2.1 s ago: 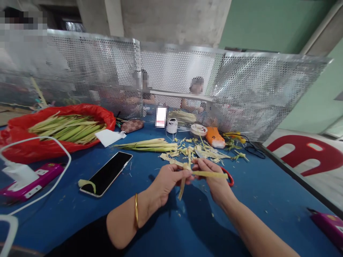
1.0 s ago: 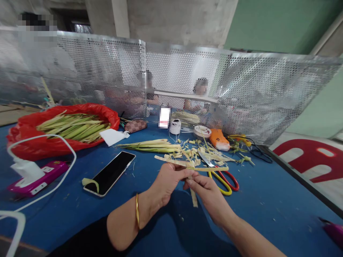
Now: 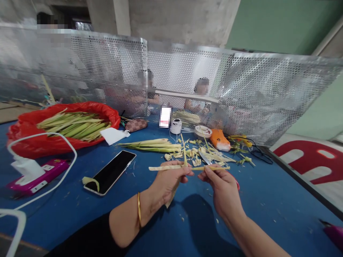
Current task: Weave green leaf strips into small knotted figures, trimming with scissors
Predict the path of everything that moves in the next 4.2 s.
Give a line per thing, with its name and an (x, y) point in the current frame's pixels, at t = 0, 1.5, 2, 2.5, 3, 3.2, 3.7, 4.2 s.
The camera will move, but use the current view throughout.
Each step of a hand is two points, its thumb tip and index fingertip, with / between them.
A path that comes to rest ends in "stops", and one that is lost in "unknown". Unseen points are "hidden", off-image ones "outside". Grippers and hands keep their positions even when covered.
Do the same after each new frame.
woven pale green leaf strip figure: (187, 168) (202, 198) (203, 202) (203, 204) (196, 180) (195, 179) (198, 187) (189, 166)
left hand: (194, 168)/(190, 166) (205, 200)/(210, 206) (211, 204)/(209, 213) (215, 209)/(212, 219) (197, 168)/(205, 183) (198, 170)/(202, 182) (204, 184)/(200, 192) (188, 161)/(191, 164)
right hand: (204, 166)/(204, 173) (190, 183)/(190, 186) (195, 178)/(198, 181) (195, 179)/(197, 183) (211, 158)/(211, 172) (199, 167)/(197, 174) (195, 170)/(201, 178) (194, 173)/(191, 173)

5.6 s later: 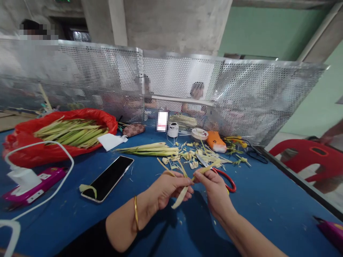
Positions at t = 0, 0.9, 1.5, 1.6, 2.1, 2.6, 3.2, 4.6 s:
woven pale green leaf strip figure: (190, 181) (186, 174) (187, 186) (187, 186) (195, 179) (194, 189) (195, 194) (192, 180)
left hand: (196, 180)/(192, 184) (190, 172)/(184, 171) (189, 190)/(190, 193) (190, 192)/(191, 195) (195, 192)/(191, 202) (203, 193)/(198, 200) (202, 198)/(199, 207) (194, 176)/(197, 183)
right hand: (195, 172)/(195, 178) (186, 182)/(190, 193) (183, 193)/(180, 192) (186, 191)/(180, 192) (197, 182)/(195, 188) (199, 170)/(193, 171) (192, 181)/(197, 187) (192, 172)/(192, 177)

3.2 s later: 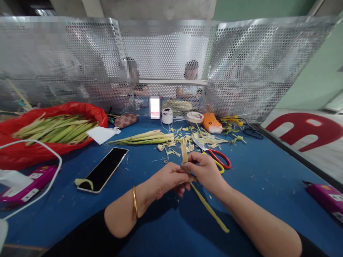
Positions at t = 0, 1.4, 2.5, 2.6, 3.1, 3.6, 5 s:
woven pale green leaf strip figure: (188, 176) (185, 163) (175, 156) (174, 155) (183, 169) (186, 178) (171, 157)
left hand: (194, 179)/(192, 187) (186, 159)/(190, 166) (180, 154)/(178, 151) (179, 154)/(179, 151) (190, 167)/(191, 175) (197, 185)/(193, 194) (172, 148)/(176, 150)
right hand: (184, 164)/(190, 169) (184, 156)/(185, 160) (175, 172)/(185, 181) (176, 172)/(185, 183) (188, 156)/(185, 154) (179, 171)/(188, 175) (181, 171)/(180, 174)

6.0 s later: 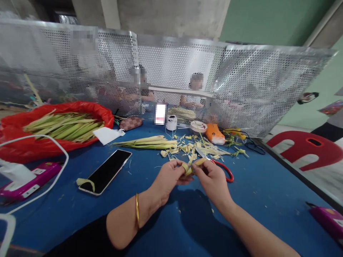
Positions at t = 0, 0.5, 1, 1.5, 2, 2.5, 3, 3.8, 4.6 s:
woven pale green leaf strip figure: (188, 168) (192, 163) (178, 158) (191, 167) (189, 166) (186, 167) (186, 166) (187, 167) (189, 172)
left hand: (191, 167)/(190, 168) (195, 170)/(195, 166) (180, 159)/(180, 157) (194, 171)/(195, 171) (194, 170)/(194, 172) (189, 166)/(183, 164) (190, 168)/(186, 166) (187, 169)/(184, 166) (187, 174)/(193, 173)
right hand: (193, 165)/(192, 170) (194, 164)/(197, 172) (191, 172)/(181, 168) (196, 163)/(195, 169) (192, 165)/(195, 175) (195, 173)/(189, 175) (201, 161)/(196, 162) (192, 168)/(194, 174) (193, 166)/(189, 169)

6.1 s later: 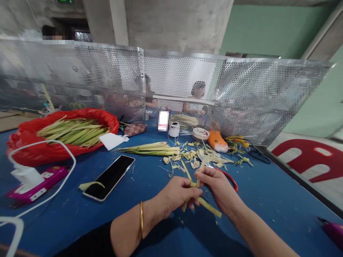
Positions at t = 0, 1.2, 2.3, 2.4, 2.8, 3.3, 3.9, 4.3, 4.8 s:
woven pale green leaf strip figure: (195, 187) (181, 166) (186, 175) (189, 178) (190, 181) (191, 185) (196, 195) (196, 197) (188, 170)
left hand: (204, 191)/(201, 196) (186, 164)/(188, 169) (189, 180)/(189, 177) (194, 183)/(192, 181) (197, 178)/(194, 182) (198, 178)/(193, 190) (207, 199)/(200, 204) (207, 195)/(202, 200) (194, 175)/(194, 170)
right hand: (195, 173)/(199, 181) (179, 196)/(184, 205) (192, 180)/(189, 172) (195, 175)/(193, 178) (195, 171)/(197, 177) (208, 162)/(216, 177) (192, 178)/(198, 187) (194, 173)/(193, 179) (186, 180)/(187, 189)

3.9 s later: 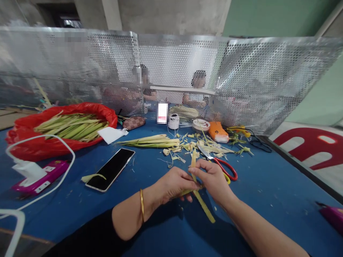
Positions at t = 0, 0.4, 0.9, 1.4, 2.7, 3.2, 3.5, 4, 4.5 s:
woven pale green leaf strip figure: (195, 184) (195, 186) (186, 161) (186, 161) (185, 165) (184, 164) (186, 163) (188, 164) (190, 175)
left hand: (205, 187)/(199, 192) (205, 184)/(200, 189) (193, 165)/(192, 160) (191, 163)/(191, 159) (188, 164)/(186, 161) (186, 157)/(187, 159) (190, 164)/(188, 162) (190, 164)/(190, 162) (199, 172)/(194, 175)
right hand: (191, 168)/(197, 176) (192, 163)/(192, 169) (185, 171)/(185, 178) (186, 174)/(194, 184) (190, 170)/(192, 179) (190, 170)/(191, 180) (189, 169)/(193, 181) (194, 159)/(191, 170) (193, 164)/(194, 169)

